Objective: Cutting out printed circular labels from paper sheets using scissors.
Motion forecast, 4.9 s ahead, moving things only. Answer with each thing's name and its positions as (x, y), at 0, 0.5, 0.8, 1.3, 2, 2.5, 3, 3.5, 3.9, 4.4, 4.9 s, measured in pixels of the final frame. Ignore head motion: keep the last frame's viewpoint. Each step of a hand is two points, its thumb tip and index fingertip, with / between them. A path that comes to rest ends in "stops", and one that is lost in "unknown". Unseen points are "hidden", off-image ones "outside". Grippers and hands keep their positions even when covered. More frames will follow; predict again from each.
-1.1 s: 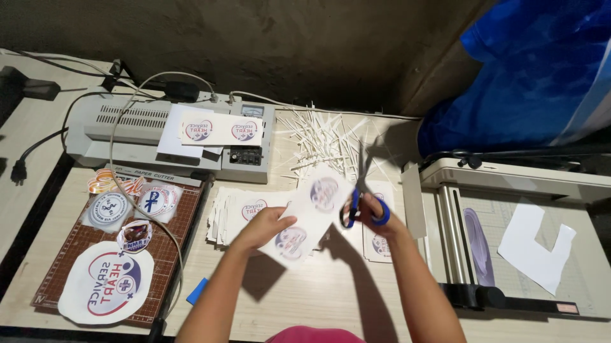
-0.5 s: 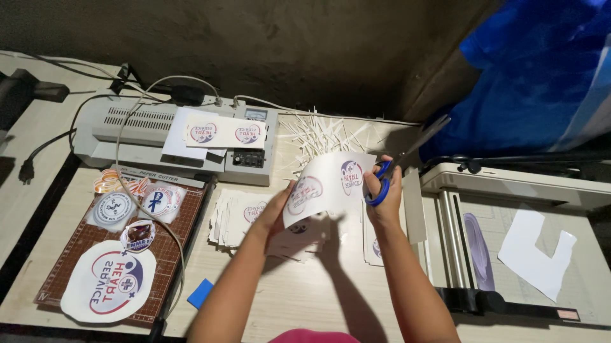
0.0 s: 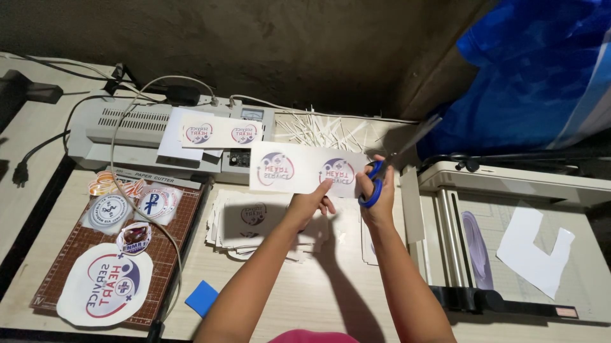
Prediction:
blue-handled scissors: (388, 162) (343, 210) (344, 206) (340, 204) (338, 219) (364, 160) (355, 199) (336, 224) (335, 221) (333, 220) (339, 214)
white paper strip with two round logos: (307, 171) (283, 158) (289, 164) (290, 166) (292, 176) (330, 209) (308, 158) (307, 144) (311, 145) (310, 146) (319, 156)
left hand: (330, 179)/(335, 190) (310, 162)/(312, 182) (313, 167)/(312, 197) (313, 168)/(310, 202) (313, 186)/(313, 200) (327, 232)/(328, 232) (303, 173)/(304, 177) (302, 160)/(291, 176) (305, 162)/(299, 174) (305, 161)/(296, 177) (313, 170)/(305, 186)
right hand: (359, 175)/(375, 158) (346, 241)/(333, 198) (347, 236)/(332, 197) (331, 227)/(330, 209) (343, 218)/(329, 212) (340, 186)/(348, 164) (344, 216)/(347, 201) (333, 252)/(324, 218) (332, 247)/(323, 218) (322, 243)/(324, 224) (329, 235)/(327, 214)

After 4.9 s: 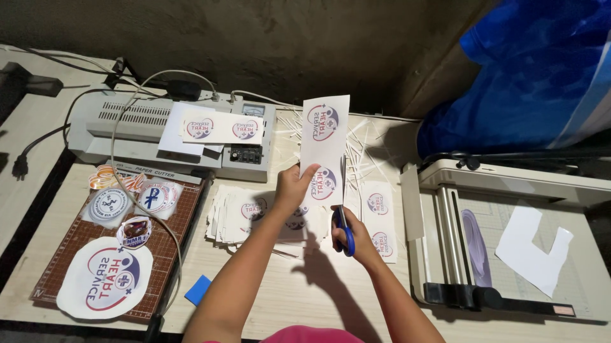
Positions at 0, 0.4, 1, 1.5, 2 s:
blue-handled scissors: (342, 210) (349, 215) (360, 202) (362, 198) (361, 196)
white paper strip with two round logos: (323, 152) (332, 162) (339, 172) (342, 178) (341, 183)
left hand: (317, 166)/(308, 182) (323, 176)/(316, 190) (331, 186)/(331, 189) (334, 192)/(335, 195) (333, 195)/(333, 199)
right hand: (332, 230)/(330, 210) (339, 228)/(336, 211) (344, 214)/(347, 194) (347, 206)/(350, 188) (342, 199)/(347, 182)

